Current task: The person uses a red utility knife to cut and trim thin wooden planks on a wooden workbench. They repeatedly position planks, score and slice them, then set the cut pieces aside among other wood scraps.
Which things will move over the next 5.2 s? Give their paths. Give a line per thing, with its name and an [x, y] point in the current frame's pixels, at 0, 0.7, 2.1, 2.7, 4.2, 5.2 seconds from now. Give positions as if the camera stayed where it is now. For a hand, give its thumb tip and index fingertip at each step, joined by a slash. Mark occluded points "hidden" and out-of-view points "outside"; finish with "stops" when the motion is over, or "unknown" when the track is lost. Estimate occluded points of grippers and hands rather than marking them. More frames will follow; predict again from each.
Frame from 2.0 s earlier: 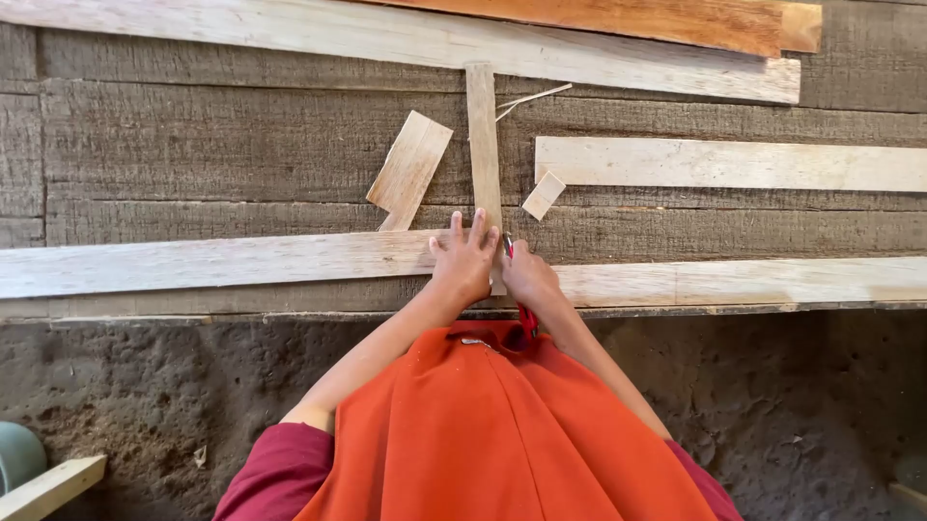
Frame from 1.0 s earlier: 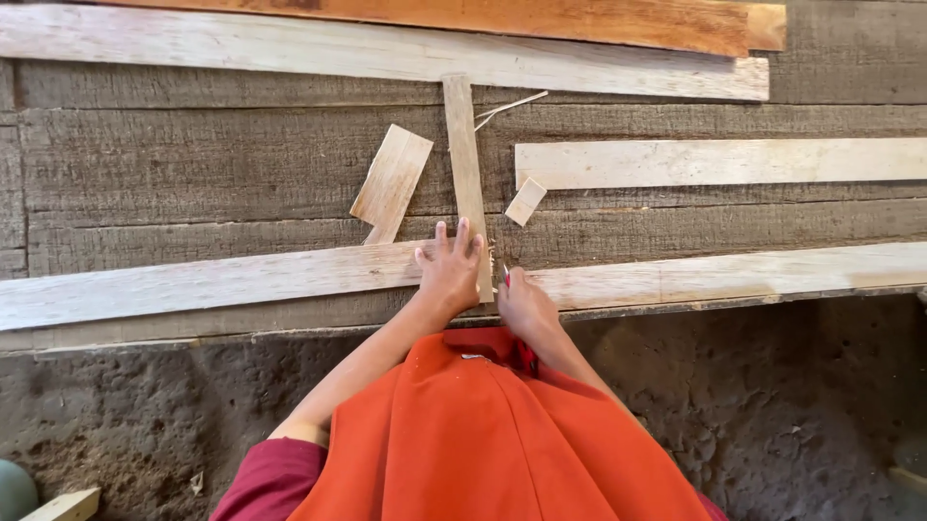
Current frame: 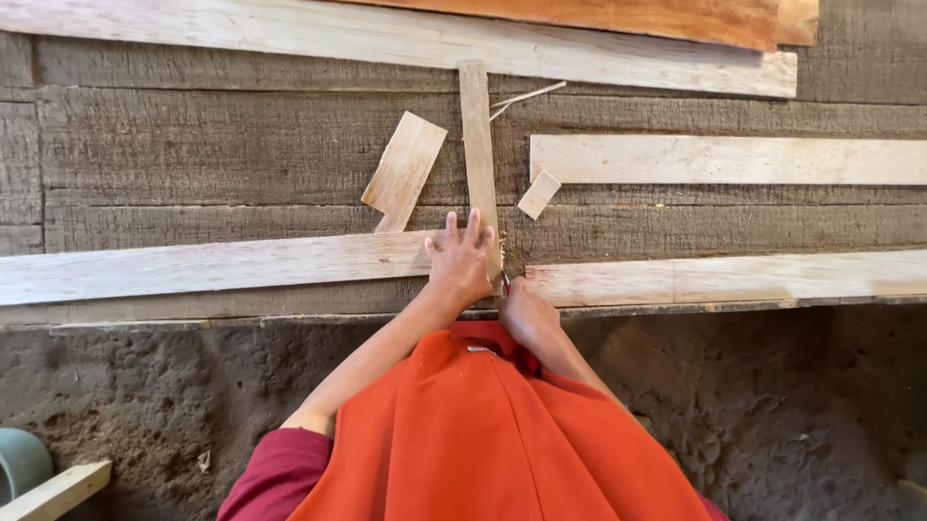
red utility knife: [514, 304] [514, 291] [515, 307] [563, 206] [577, 217] [577, 217]
long whitish wooden plank: [246, 263] [246, 263] [246, 263] [246, 263] [244, 286] [247, 296]
left hand: [484, 285]/[488, 235] [476, 281]/[487, 233] [488, 286]/[487, 234] [476, 283]/[477, 232] [449, 294]/[468, 260] [426, 280]/[422, 265]
right hand: [502, 296]/[512, 300] [491, 265]/[501, 269] [499, 288]/[507, 290] [554, 215]/[572, 200] [502, 255]/[494, 250] [496, 291]/[493, 271]

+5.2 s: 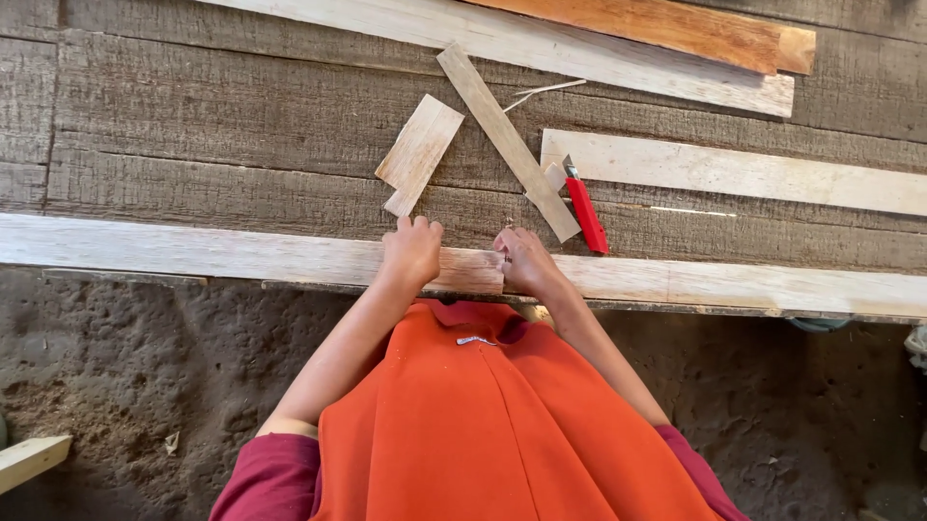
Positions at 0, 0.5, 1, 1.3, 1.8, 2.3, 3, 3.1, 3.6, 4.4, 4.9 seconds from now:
narrow wooden guide strip: [508, 143] [508, 143] [508, 143] [508, 143] [508, 143] [508, 143] [508, 143] [508, 143] [514, 143] [577, 112] [573, 118]
small rectangular wood piece: [552, 179] [552, 179] [552, 179] [552, 179] [552, 179] [552, 179] [552, 179] [552, 179] [552, 179] [546, 190] [533, 226]
long whitish wooden plank: [252, 256] [254, 240] [255, 243] [252, 254] [248, 256] [245, 256] [246, 256] [246, 256] [266, 257] [287, 257] [283, 260]
left hand: [433, 256]/[430, 241] [455, 245]/[451, 238] [452, 248]/[454, 238] [444, 255]/[451, 252] [442, 258]/[445, 251] [441, 256]/[442, 248] [441, 254]/[444, 249] [445, 256]/[448, 250] [491, 254]/[492, 241] [520, 230]/[519, 215] [489, 240]/[492, 235]
right hand: [501, 274]/[500, 253] [509, 281]/[506, 256] [511, 253]/[511, 240] [523, 251]/[504, 253] [506, 262]/[501, 250] [489, 274]/[494, 256] [512, 246]/[502, 250] [512, 233]/[496, 232] [536, 223]/[555, 198] [548, 191]/[559, 178] [534, 214]/[534, 200]

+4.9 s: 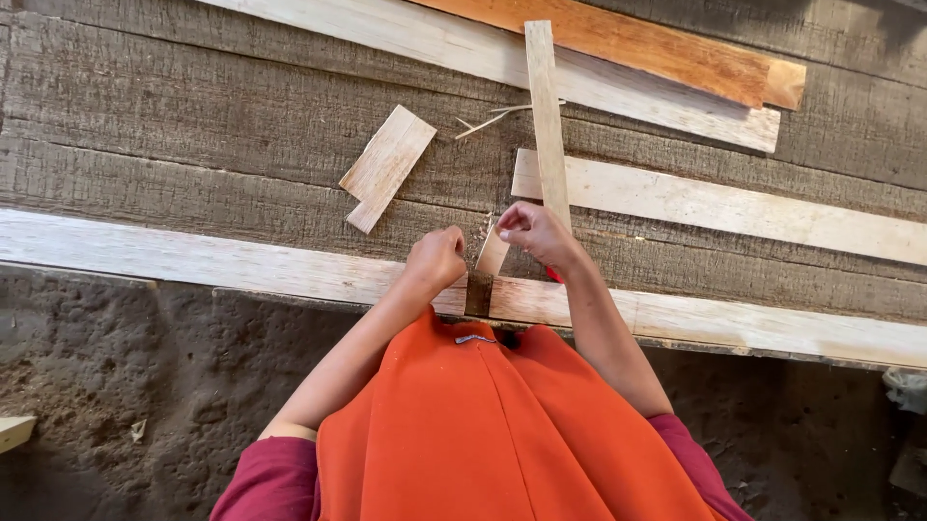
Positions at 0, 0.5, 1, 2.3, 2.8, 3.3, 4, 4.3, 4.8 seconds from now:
red utility knife: [555, 271] [555, 271] [555, 271] [555, 271] [555, 271] [555, 271] [555, 271] [548, 248] [538, 212]
narrow wooden guide strip: [549, 136] [549, 136] [549, 136] [549, 136] [549, 136] [549, 136] [549, 136] [545, 136] [588, 101]
small rectangular wood piece: [492, 252] [482, 287] [480, 292] stops
notched wood offcut: [387, 165] [387, 165] [387, 165] [387, 165] [387, 165] [387, 165] [387, 165] [392, 160] [410, 153]
long whitish wooden plank: [235, 266] [222, 266] [219, 270] [223, 267] [223, 267] [214, 262] stops
left hand: [454, 258]/[459, 252] [450, 290]/[461, 277] [466, 306]/[464, 275] [462, 305]/[466, 283] [460, 305]/[465, 284] [467, 296]/[463, 274] [417, 219]/[405, 197] [398, 198]/[370, 157] [399, 167]/[411, 151]
right hand: [498, 238]/[499, 223] [478, 276]/[475, 265] [475, 281]/[474, 269] [495, 301]/[494, 276] [486, 295]/[494, 276] [495, 256]/[496, 252] [511, 218]/[510, 209] [529, 216]/[542, 196] [548, 203]/[579, 202]

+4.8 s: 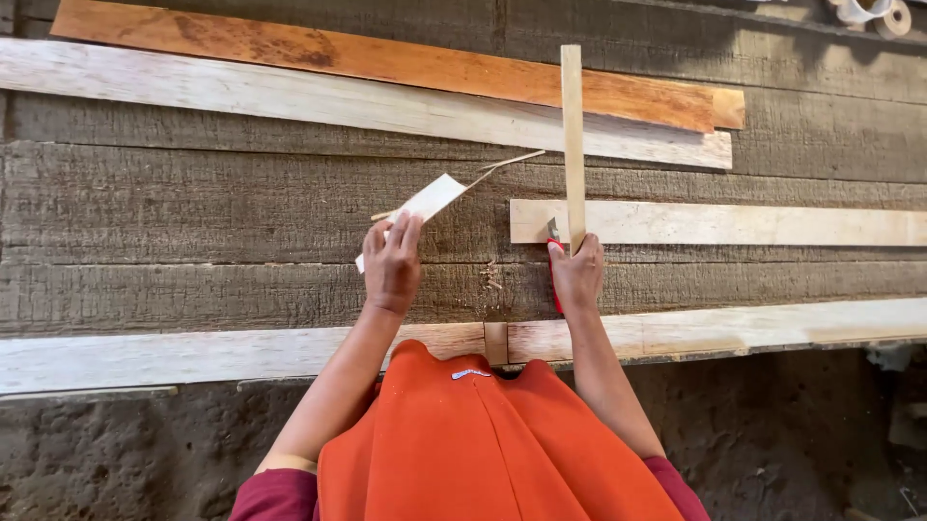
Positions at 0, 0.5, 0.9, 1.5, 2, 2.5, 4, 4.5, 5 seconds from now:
red utility knife: [556, 266] [554, 249] [570, 236] [570, 207] [523, 253] [486, 238] [407, 242] [352, 247] [327, 194]
narrow wooden guide strip: [575, 156] [431, 220] stops
smooth cream wooden plank: [721, 224] [721, 224] [747, 227] [746, 221] [668, 258] [445, 221] [104, 181] [62, 138] [155, 90]
left hand: [408, 236]/[418, 220] [442, 269]/[448, 256] [506, 270]/[512, 253] [555, 275]/[547, 258] [484, 259]/[485, 255] [251, 217]/[265, 217] [230, 201]/[229, 199] [183, 160]/[184, 162] [220, 120]/[224, 118]
right hand: [550, 247]/[577, 241] [539, 259]/[553, 231] [570, 246]/[568, 223] [579, 213]/[567, 203] [469, 272]/[465, 266] [425, 260]/[423, 182] [347, 243]/[338, 178] [314, 196]/[335, 196] [324, 134]/[326, 151]

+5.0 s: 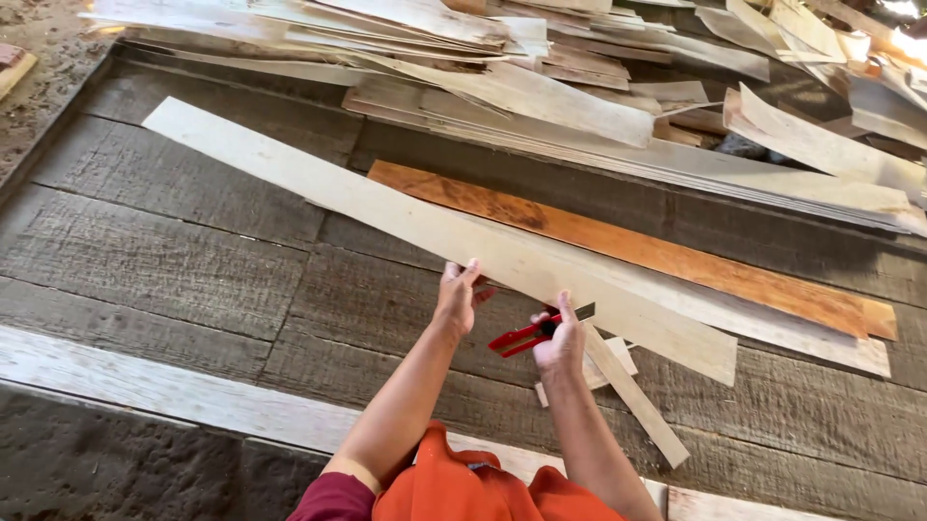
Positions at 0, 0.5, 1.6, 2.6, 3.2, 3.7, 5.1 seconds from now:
red utility knife: [537, 331] [552, 280] [559, 210] [544, 205] [547, 202] [557, 200] [556, 202]
smooth cream wooden plank: [442, 236] [436, 181] [415, 134] [400, 126] [393, 121] [396, 120] [387, 119]
left hand: [476, 262]/[473, 260] [491, 222]/[481, 218] [502, 170]/[480, 174] [498, 177]/[467, 162] [485, 175]/[455, 160] [482, 171]/[452, 154] [476, 175]/[447, 157]
right hand: [563, 291]/[557, 302] [575, 244]/[563, 252] [562, 186]/[560, 192] [542, 181]/[547, 192] [543, 177]/[546, 188] [554, 177]/[558, 188] [552, 180]/[558, 187]

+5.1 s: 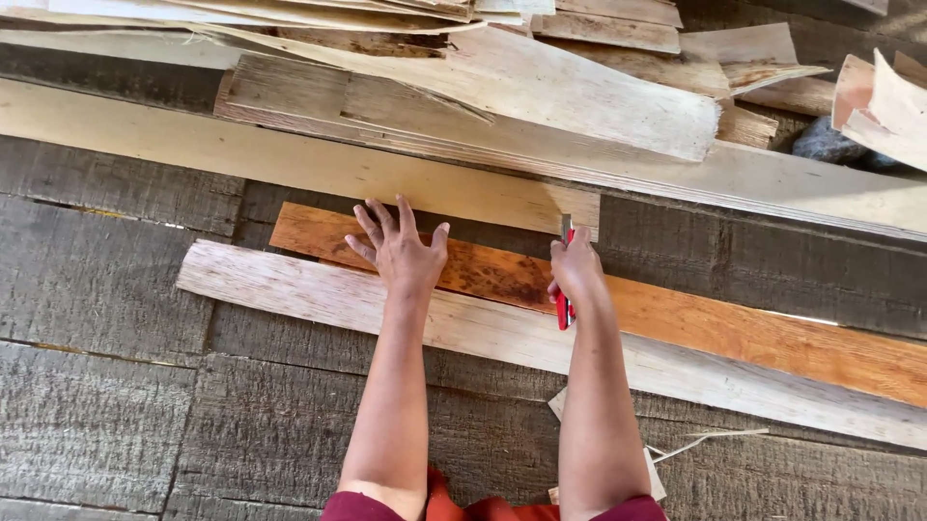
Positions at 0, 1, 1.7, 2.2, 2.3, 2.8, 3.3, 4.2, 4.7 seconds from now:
red utility knife: [565, 275] [604, 237] [625, 321] [595, 464] [583, 478] [613, 466] [577, 476] outside [615, 511]
narrow wooden guide strip: [563, 410] [563, 410] [563, 410] [563, 410] [563, 410] [563, 410] [575, 510] outside [602, 476]
smooth cream wooden plank: [290, 159] [321, 165] [296, 201] [244, 387] [241, 417] [244, 450] [262, 453] [295, 461] [292, 481]
left hand: [444, 230]/[398, 199] [442, 225]/[398, 198] [405, 247]/[400, 235] [373, 406]/[363, 393] [362, 427]/[355, 415] [478, 470]/[478, 412] [485, 481]/[488, 414] [536, 487]/[535, 424] [540, 506]/[531, 441]
right hand: [559, 244]/[567, 244] [583, 242]/[601, 240] [606, 290]/[622, 273] [570, 438]/[587, 419] [556, 452]/[573, 434] [599, 480]/[620, 463] [551, 480]/[576, 466] outside/[701, 508] [591, 512]/[620, 487]

